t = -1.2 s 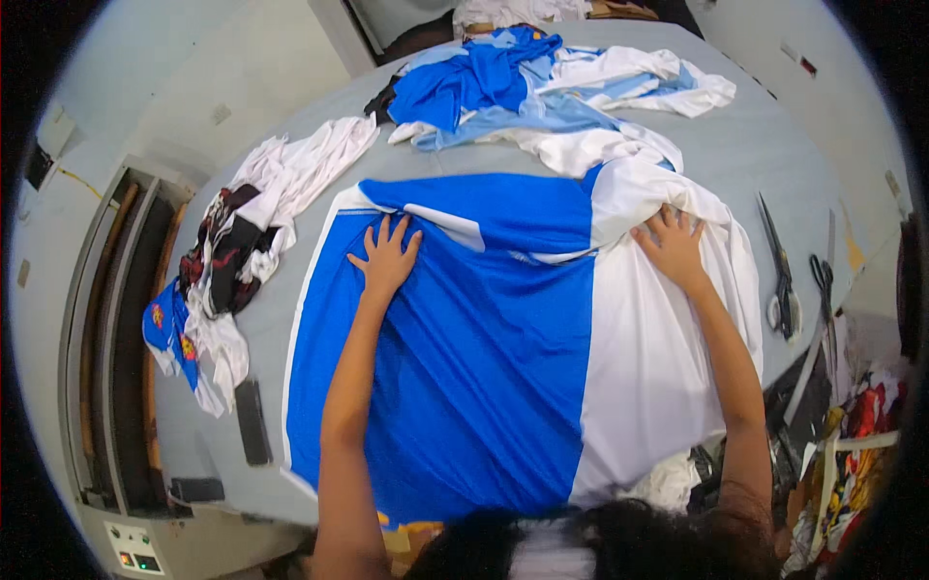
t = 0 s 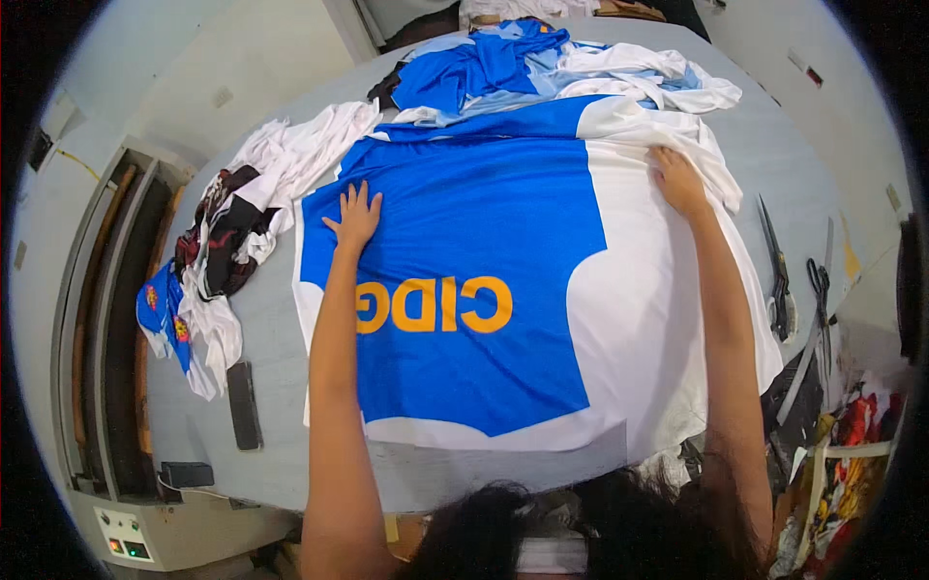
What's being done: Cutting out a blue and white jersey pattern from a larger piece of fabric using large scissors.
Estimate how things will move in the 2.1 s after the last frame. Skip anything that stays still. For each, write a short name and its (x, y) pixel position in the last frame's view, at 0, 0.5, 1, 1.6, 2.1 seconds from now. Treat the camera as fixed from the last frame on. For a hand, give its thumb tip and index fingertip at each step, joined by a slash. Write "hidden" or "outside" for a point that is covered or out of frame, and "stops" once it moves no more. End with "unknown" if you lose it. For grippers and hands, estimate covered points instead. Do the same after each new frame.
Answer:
large black scissors: (778, 275) (778, 275) (778, 275) (767, 251) (765, 249)
left hand: (377, 202)/(362, 186) (325, 313)/(304, 298) (295, 367)/(282, 349) (528, 420)/(556, 401) (267, 399)/(232, 382)
right hand: (648, 175)/(644, 154) (668, 331)/(679, 294) (694, 332)/(701, 304) (763, 285)/(767, 277) (769, 282)/(774, 275)

